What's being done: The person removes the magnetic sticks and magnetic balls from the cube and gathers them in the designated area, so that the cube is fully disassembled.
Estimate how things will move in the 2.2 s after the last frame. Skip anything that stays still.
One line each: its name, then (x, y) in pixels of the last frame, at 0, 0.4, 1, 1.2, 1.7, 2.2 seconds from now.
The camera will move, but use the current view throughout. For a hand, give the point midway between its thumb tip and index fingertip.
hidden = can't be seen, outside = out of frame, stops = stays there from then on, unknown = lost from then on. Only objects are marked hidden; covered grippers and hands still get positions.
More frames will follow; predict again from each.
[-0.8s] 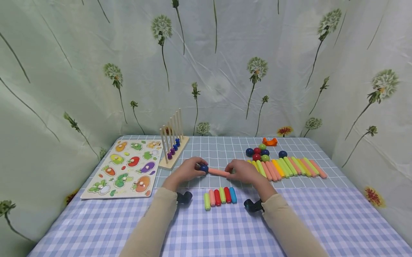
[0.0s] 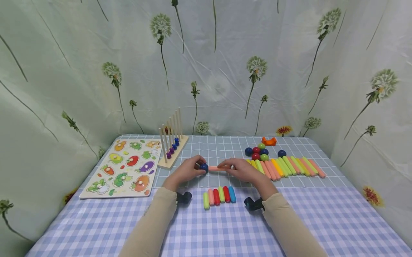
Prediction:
dark blue magnetic ball: (204, 168) (204, 168) (204, 168) (204, 167) (205, 167) (217, 161)
long pink magnetic stick: (219, 169) (227, 171) (242, 171) (243, 172) stops
left hand: (204, 168) (204, 168) (204, 168) (204, 168) (205, 168) (216, 162)
right hand: (219, 171) (226, 169) (234, 166) (235, 168) (238, 173) (239, 179)

